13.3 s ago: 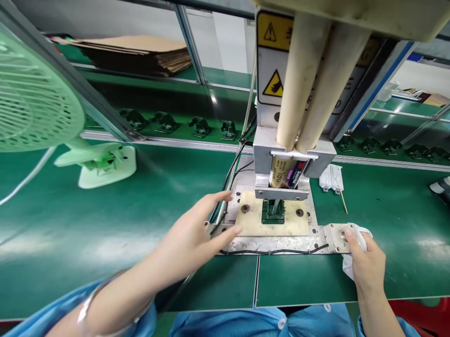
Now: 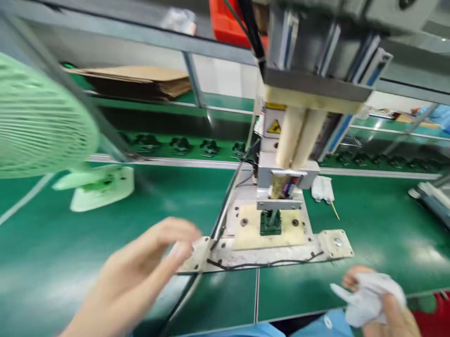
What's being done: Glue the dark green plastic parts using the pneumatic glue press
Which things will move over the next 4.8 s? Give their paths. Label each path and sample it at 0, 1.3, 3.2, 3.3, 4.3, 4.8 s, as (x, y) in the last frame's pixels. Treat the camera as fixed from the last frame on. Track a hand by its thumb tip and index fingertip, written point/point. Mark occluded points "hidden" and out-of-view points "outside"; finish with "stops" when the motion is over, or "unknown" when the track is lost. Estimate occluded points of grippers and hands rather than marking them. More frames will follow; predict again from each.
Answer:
white wiping cloth: (369, 298) (304, 336) (365, 253) (366, 253) (356, 243) (350, 239)
dark green plastic part: (271, 222) (271, 222) (231, 305) (229, 302) hidden hidden
left hand: (198, 233)/(202, 237) (299, 325)/(296, 322) outside/(234, 274) outside/(238, 269) unknown
right hand: (376, 285)/(356, 272) outside (357, 241)/(363, 237) (355, 240)/(363, 237) unknown

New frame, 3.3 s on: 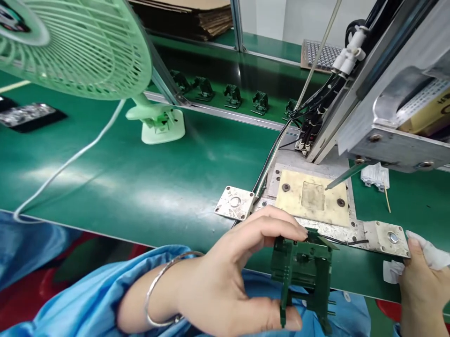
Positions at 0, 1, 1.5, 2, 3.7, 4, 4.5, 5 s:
white wiping cloth: (416, 255) (405, 241) (399, 234) (392, 249) hidden hidden hidden (398, 248)
dark green plastic part: hidden hidden hidden (284, 179) hidden (318, 191) stops

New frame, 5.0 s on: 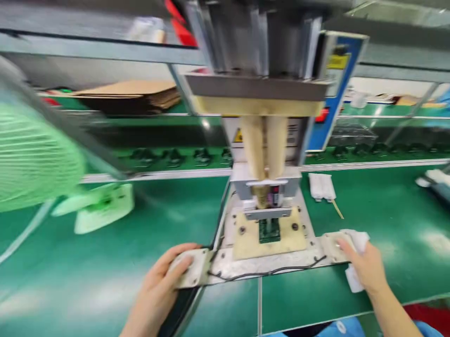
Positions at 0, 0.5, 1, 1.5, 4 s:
white wiping cloth: (356, 253) (358, 252) (360, 250) (360, 250) outside
dark green plastic part: (269, 229) (269, 229) (269, 229) (269, 229) (267, 318)
left hand: (190, 258)/(191, 251) (191, 256)/(192, 250) (196, 255)/(194, 249) (196, 255)/(195, 248) outside/(264, 280)
right hand: (337, 239)/(339, 237) (341, 239)/(345, 240) (342, 239)/(349, 238) (342, 238)/(349, 237) (292, 336)/outside

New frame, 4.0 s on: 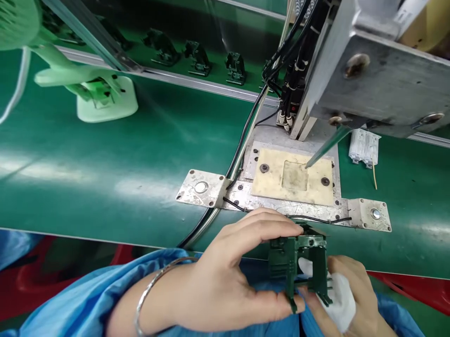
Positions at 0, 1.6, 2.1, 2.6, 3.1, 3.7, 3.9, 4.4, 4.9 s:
white wiping cloth: (336, 298) hidden hidden (377, 223) (379, 223) (379, 223) (381, 226) (372, 219) (375, 219)

